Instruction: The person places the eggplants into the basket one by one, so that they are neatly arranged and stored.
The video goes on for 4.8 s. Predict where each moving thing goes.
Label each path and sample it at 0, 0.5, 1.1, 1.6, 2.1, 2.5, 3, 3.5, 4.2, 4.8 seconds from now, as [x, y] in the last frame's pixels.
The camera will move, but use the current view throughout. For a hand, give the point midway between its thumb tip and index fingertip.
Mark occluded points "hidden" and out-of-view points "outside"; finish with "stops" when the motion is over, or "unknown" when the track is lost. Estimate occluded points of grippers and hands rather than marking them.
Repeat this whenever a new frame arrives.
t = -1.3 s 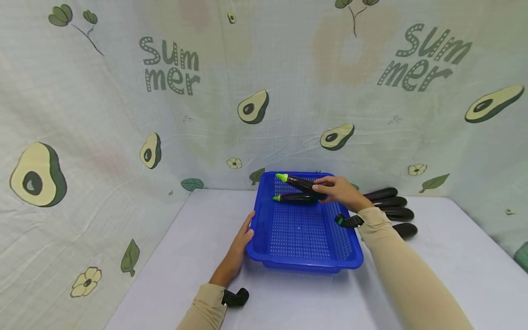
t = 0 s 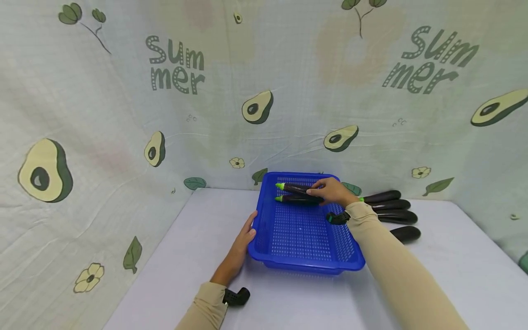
dark purple eggplant with green stem: [299, 190] [298, 194] [297, 198] [298, 203] [299, 204] [299, 203] [299, 203] [298, 204] stops
right hand: [312, 192] [311, 196] [311, 200] [310, 202] [311, 203] stops

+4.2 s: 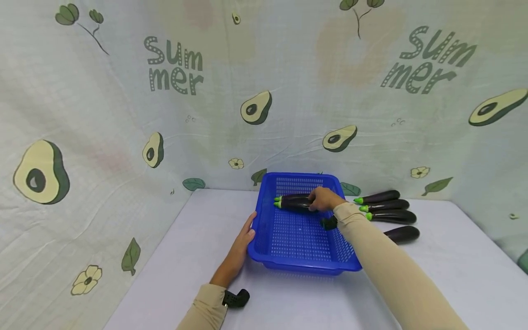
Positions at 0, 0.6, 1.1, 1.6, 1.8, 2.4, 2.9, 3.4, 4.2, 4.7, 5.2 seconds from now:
right hand: [312, 207] [313, 206] [316, 190] [335, 185] [338, 189] [348, 197] [358, 203] [370, 208] [405, 214] [415, 216] [424, 220]

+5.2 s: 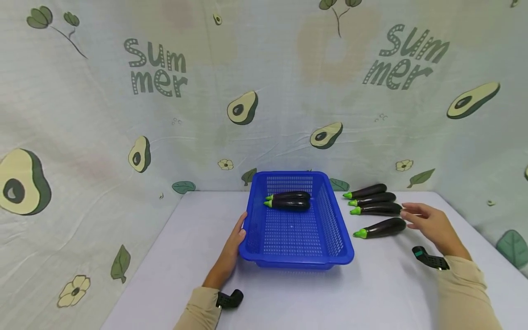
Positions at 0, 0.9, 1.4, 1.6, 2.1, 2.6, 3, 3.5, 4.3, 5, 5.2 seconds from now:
dark purple eggplant with green stem: [381, 228] [381, 228] [381, 228] [380, 229] [380, 228] [381, 229] [381, 227] [380, 225] [381, 218] [375, 209] [373, 208]
right hand: [408, 211] [402, 221] [399, 223] stops

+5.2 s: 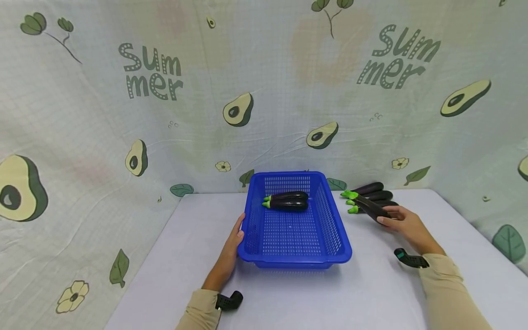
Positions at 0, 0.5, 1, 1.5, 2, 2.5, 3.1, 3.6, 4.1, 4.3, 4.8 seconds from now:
dark purple eggplant with green stem: [370, 206] [363, 201] [356, 196] [348, 194] [337, 190] [326, 184] [313, 187] [308, 184] [301, 184] [300, 183] [291, 184]
right hand: [385, 216] [378, 211] [370, 206] [361, 204] [352, 200] [341, 194] [328, 194] [322, 191] [316, 190] [313, 191] [305, 193]

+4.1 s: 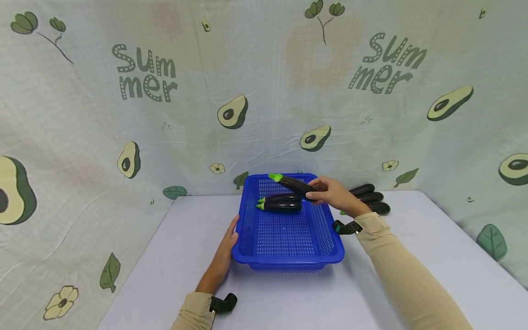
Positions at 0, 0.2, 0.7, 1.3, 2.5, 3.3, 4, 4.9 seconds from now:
dark purple eggplant with green stem: [295, 185] [293, 185] [285, 186] [279, 191] [278, 198] [280, 207] [280, 211] [281, 212]
right hand: [309, 192] [307, 192] [299, 194] [293, 198] [292, 203] [294, 208] [295, 211] [296, 213]

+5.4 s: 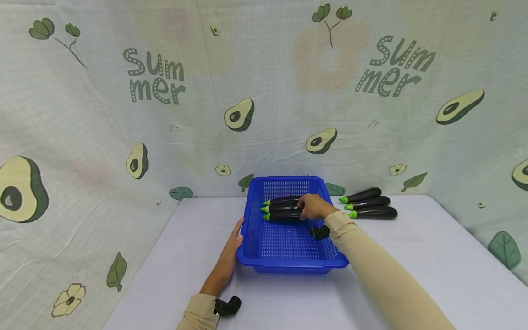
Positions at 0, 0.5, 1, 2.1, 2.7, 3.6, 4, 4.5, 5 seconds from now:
right hand: [302, 216] [301, 215] [309, 192] [373, 192] [394, 200] [391, 207] [389, 211] stops

